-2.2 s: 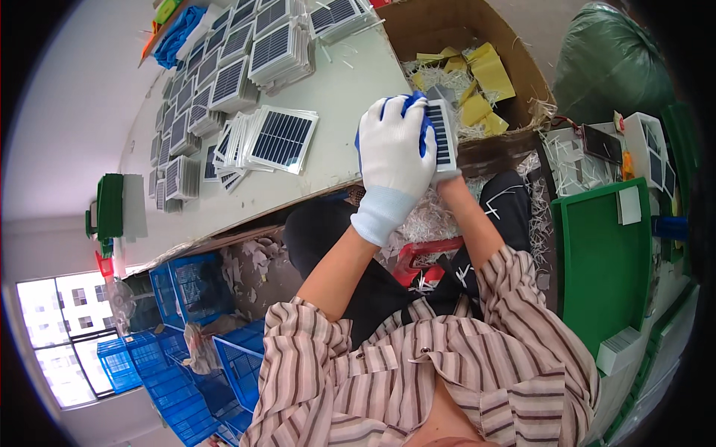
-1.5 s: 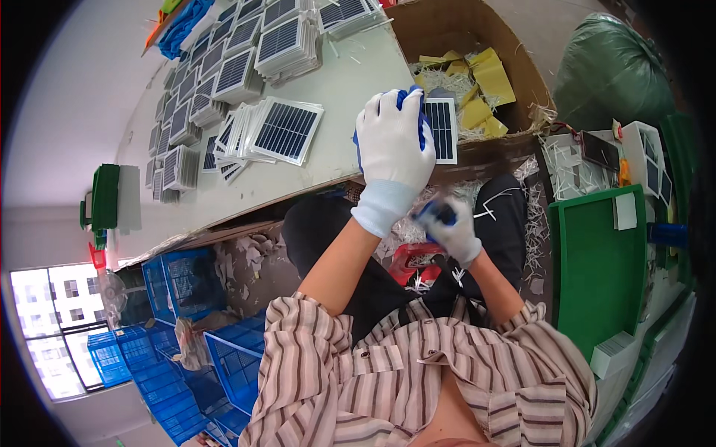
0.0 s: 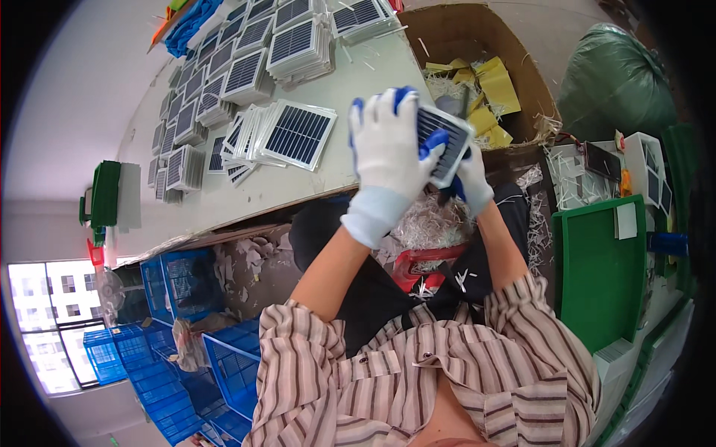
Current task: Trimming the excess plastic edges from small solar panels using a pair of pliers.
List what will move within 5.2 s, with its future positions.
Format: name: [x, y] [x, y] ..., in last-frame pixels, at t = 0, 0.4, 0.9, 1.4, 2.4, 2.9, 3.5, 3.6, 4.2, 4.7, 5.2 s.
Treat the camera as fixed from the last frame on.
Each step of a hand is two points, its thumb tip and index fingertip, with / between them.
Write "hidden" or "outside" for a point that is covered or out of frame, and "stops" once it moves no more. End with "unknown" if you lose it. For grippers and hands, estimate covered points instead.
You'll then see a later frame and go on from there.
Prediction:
small solar panel: [434, 142] [445, 141] [445, 142] [448, 139] [494, 187] [531, 259] [577, 235] stops
black utility knife: [456, 184] [436, 228] [443, 214] [479, 206] [555, 190] [543, 285] [601, 222] [590, 233] [480, 254] [453, 262] [385, 238]
metal knife blade: hidden hidden hidden hidden [584, 187] [543, 294] [605, 207] [610, 203] [498, 205] [505, 188] [511, 173]
left hand: [427, 139]/[426, 109] [429, 130]/[429, 108] [430, 129]/[432, 108] [433, 130]/[432, 107] [461, 211]/[472, 180] [526, 253]/[539, 240] [496, 252]/[501, 246] [501, 257]/[502, 244] [460, 249]/[459, 226] [453, 249]/[460, 229] [347, 212]/[384, 188]
right hand: [450, 140]/[440, 139] [427, 224]/[431, 215] [440, 211]/[436, 206] [430, 138]/[439, 123] [519, 192]/[516, 171] [551, 268]/[564, 249] [590, 229]/[594, 230] [592, 226]/[583, 224] [497, 235]/[474, 245] [469, 270]/[450, 283] [519, 201]/[503, 205]

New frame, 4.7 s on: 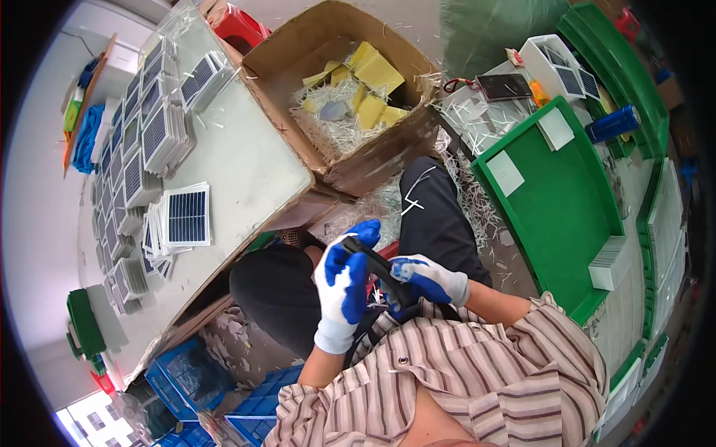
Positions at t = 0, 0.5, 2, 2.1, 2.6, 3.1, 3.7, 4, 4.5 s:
black utility knife: [375, 266] [290, 277] [376, 250] [377, 250] [379, 246] [380, 247] [364, 259] [375, 265] [393, 272]
metal knife blade: [384, 173] [395, 156] [489, 120] [488, 121] hidden hidden [481, 117] stops
metal knife blade: hidden hidden hidden hidden [481, 115] [492, 114] [402, 201] [399, 212] [399, 216]
left hand: [362, 257]/[365, 233] [247, 269]/[270, 233] [385, 252]/[391, 244] [388, 252]/[393, 244] [389, 250]/[394, 243] [391, 252]/[395, 244] [378, 259]/[381, 247] [382, 269]/[385, 258] [397, 289]/[388, 269]
right hand: [397, 265]/[388, 284] [421, 174]/[408, 185] [495, 122]/[502, 120] [495, 124]/[502, 119] [494, 128]/[499, 129] [501, 120]/[501, 117] [408, 218]/[406, 224] [400, 236]/[400, 230] [401, 248]/[400, 244]

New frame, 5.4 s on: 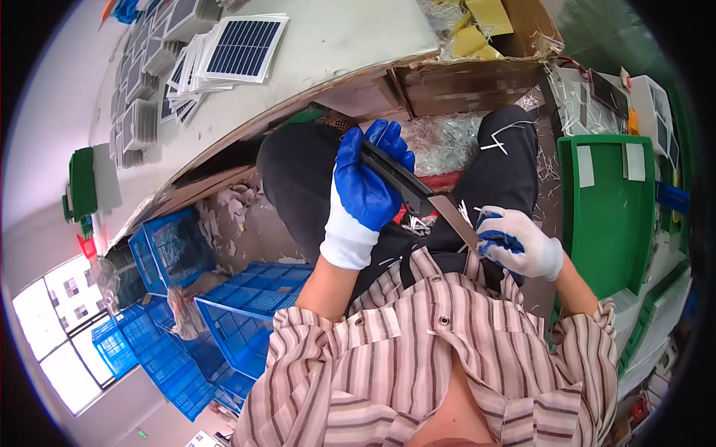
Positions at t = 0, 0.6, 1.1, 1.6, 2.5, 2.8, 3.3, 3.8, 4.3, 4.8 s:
black utility knife: [401, 179] [415, 184] [434, 180] [437, 171] [470, 131] [472, 129] [475, 109] [455, 64] [456, 93] [451, 99]
metal knife blade: [454, 220] [456, 230] [466, 210] [469, 167] [465, 84] [461, 81] [471, 68] hidden hidden hidden
small solar panel: [243, 48] [243, 48] [243, 48] [243, 48] [247, 38] [265, 3] [402, 33] [434, 39] [437, 32] [421, 41]
left hand: [352, 135]/[379, 126] [371, 135]/[400, 127] [389, 131]/[412, 122] [416, 141]/[441, 130] [250, 49]/[236, 20] [273, 31]/outside [399, 41]/[383, 4] [415, 41]/[414, 6] [416, 36]/[413, 1] [405, 36]/outside
right hand: [488, 251]/[484, 244] [479, 246]/[474, 248] [487, 222]/[470, 209] [465, 204]/[461, 185] [471, 155]/[462, 140] [474, 151]/[464, 142] [478, 122]/[467, 111] [430, 76]/[432, 74] [427, 100]/[440, 81] [425, 62]/[418, 54]

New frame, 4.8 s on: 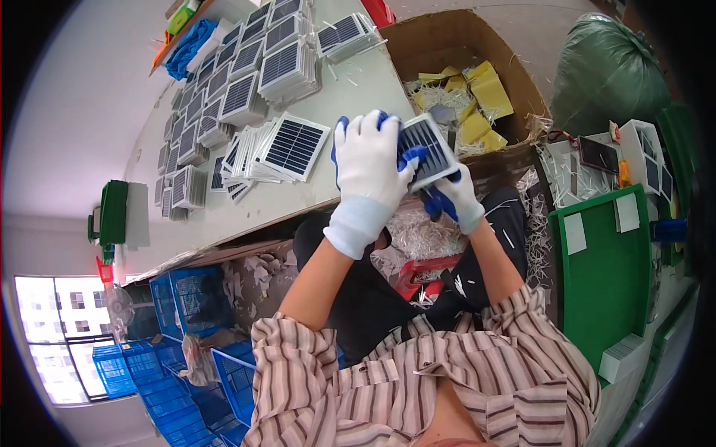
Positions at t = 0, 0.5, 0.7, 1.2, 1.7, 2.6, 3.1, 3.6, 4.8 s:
black utility knife: [450, 194] [446, 200] [447, 188] [450, 157] [458, 167] [438, 208] [427, 230] [440, 115] [545, 199]
left hand: [410, 149]/[399, 117] [415, 147]/[408, 119] [417, 148]/[411, 118] [409, 149]/[411, 121] [409, 147]/[413, 121] [415, 157]/[411, 122] [408, 145]/[408, 123] [414, 150]/[412, 122] [385, 156]/[378, 110]
right hand: [430, 164]/[425, 156] [424, 211]/[431, 194] [425, 153]/[426, 142] [427, 178]/[426, 174] [428, 183]/[431, 180] [431, 150]/[423, 144] [413, 234]/[417, 222] [414, 140]/[420, 126] [545, 201]/[545, 190]

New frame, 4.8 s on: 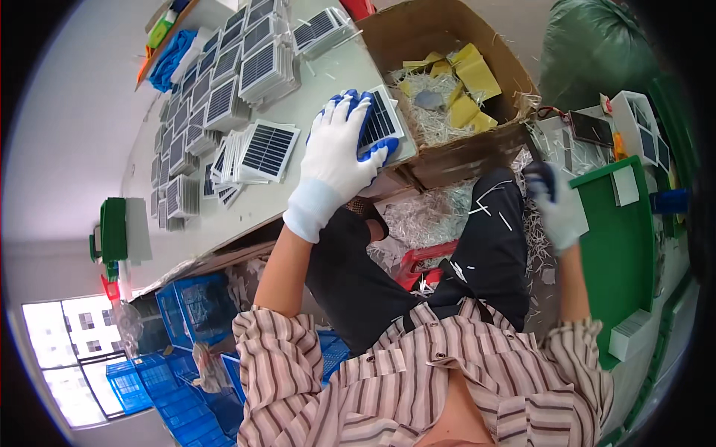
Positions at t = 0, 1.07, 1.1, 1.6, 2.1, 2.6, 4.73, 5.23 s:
black utility knife: [541, 179] [473, 172] [473, 173] [477, 167] [450, 133] [449, 136] hidden [440, 178]
small solar panel: [375, 118] [336, 129] [332, 130] [318, 115] [430, 123] [433, 118] [413, 126] [413, 134]
small solar panel: [268, 150] [282, 116] stops
left hand: [374, 146]/[363, 101] [349, 154]/[332, 108] [345, 156]/[328, 110] [348, 139]/[348, 109] [414, 121]/[412, 100] [409, 123]/[406, 99] [406, 134]/[405, 108] [401, 136]/[402, 107]
right hand: [541, 182]/[541, 171] [462, 173]/[454, 170] [464, 173]/[456, 170] [463, 169]/[458, 166] [428, 151]/[430, 147] [417, 148]/[421, 132] [400, 122]/[395, 111] [417, 196]/[417, 189]

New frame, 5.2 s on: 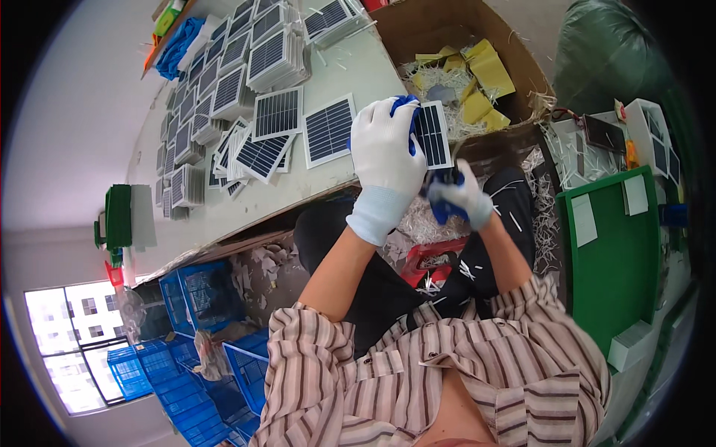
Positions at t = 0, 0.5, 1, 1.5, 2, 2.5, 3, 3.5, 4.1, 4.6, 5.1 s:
black utility knife: [450, 177] [486, 166] [526, 156] [602, 205] [463, 142] [464, 143] [462, 138] [459, 140] [455, 143] [455, 171] [450, 182]
small solar panel: [428, 135] [441, 129] [491, 146] [583, 219] stops
small solar panel: [330, 131] [330, 131] [357, 125] [361, 128] [439, 132] [443, 132] [438, 129] [439, 130] [426, 138] [426, 124] [426, 125]
left hand: [411, 132]/[413, 103] [419, 133]/[422, 104] [386, 141]/[365, 91] [358, 125]/[357, 95] [423, 126]/[424, 99] [426, 126]/[423, 97] [415, 131]/[414, 100] [425, 133]/[418, 101] [416, 133]/[413, 100] [404, 131]/[406, 97] [410, 122]/[413, 98]
right hand: [426, 195]/[425, 187] [404, 131]/[414, 118] [522, 162]/[519, 144] [595, 215]/[602, 216] [436, 160]/[437, 156] [423, 143]/[433, 129] [433, 150]/[433, 150] [421, 143]/[432, 126] [431, 141]/[428, 134] [433, 178]/[438, 175] [427, 195]/[434, 180]

